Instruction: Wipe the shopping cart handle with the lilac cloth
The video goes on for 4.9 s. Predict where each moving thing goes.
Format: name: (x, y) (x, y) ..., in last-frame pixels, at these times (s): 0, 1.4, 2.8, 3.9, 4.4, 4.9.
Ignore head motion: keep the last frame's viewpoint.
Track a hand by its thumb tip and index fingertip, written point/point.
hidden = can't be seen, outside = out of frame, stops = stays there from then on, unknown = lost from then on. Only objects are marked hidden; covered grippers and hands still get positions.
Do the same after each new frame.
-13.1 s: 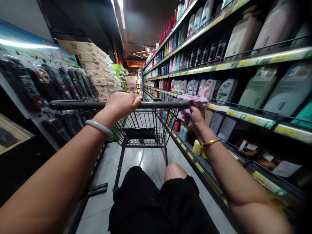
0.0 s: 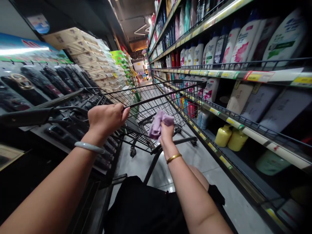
black wire shopping cart: (149, 114) (137, 124) (132, 129) (134, 122) (140, 124) (142, 124)
lilac cloth: (159, 124) (131, 110) (136, 113) (147, 123) (148, 123) (155, 117)
left hand: (127, 109)/(119, 114) (118, 111)/(120, 117) (121, 114)/(119, 118) (114, 110)/(110, 112) (146, 101)/(141, 110) (147, 107)/(136, 112)
right hand: (161, 122)/(164, 117) (112, 104)/(118, 105) (126, 113)/(131, 112) (146, 115)/(145, 115) (149, 118)/(148, 116) (155, 115)/(151, 113)

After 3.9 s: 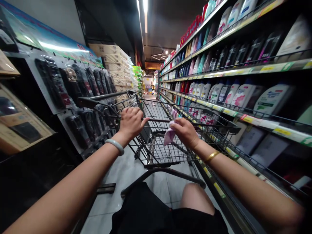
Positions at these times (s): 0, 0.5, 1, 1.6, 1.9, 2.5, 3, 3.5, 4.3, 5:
lilac cloth: (170, 133) (170, 133) (175, 130) (184, 129) (188, 132) (201, 135) (189, 133) (185, 134) (209, 136) (189, 135)
left hand: (150, 117)/(143, 117) (172, 116)/(162, 122) (172, 120)/(158, 122) (166, 120)/(151, 121) (165, 120)/(151, 121) (164, 121)/(151, 121) (161, 120)/(148, 120) (161, 119)/(146, 119) (183, 122)/(177, 116) (184, 123)/(174, 122)
right hand: (172, 127)/(170, 127) (172, 130)/(171, 128) (176, 129)/(173, 126) (187, 130)/(186, 127) (193, 132)/(193, 130) (202, 133)/(204, 133) (192, 133)/(192, 130) (192, 133)/(191, 132) (211, 138)/(213, 137) (191, 138)/(190, 136)

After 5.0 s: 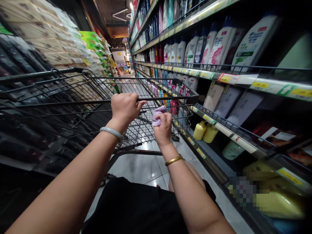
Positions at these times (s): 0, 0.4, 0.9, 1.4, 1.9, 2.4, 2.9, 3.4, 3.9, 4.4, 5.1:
lilac cloth: (158, 116) (159, 118) (153, 121) (158, 120) (148, 119) (147, 127) (148, 118) (168, 107) (180, 104) (176, 102) (165, 104)
right hand: (161, 119)/(160, 117) (160, 120)/(159, 120) (156, 123)/(153, 121) (160, 115)/(162, 111) (152, 120)/(149, 115) (151, 122)/(147, 120) (151, 117)/(147, 117) (170, 108)/(168, 105) (179, 106)/(177, 99) (176, 105)/(171, 95) (165, 105)/(158, 103)

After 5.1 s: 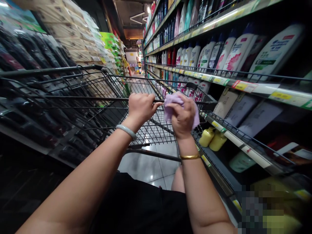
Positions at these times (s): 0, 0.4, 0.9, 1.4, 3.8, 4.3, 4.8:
black wire shopping cart: (132, 114) (131, 114) (131, 115) (131, 115) hidden hidden (152, 111)
lilac cloth: (176, 106) (178, 107) (175, 103) (170, 106) (177, 119) (174, 125) (185, 131)
right hand: (176, 107)/(170, 104) (174, 109)/(167, 109) (174, 108)/(166, 107) (176, 112)/(167, 112) (159, 118)/(156, 119) (163, 126)/(160, 128) (170, 130)/(169, 133)

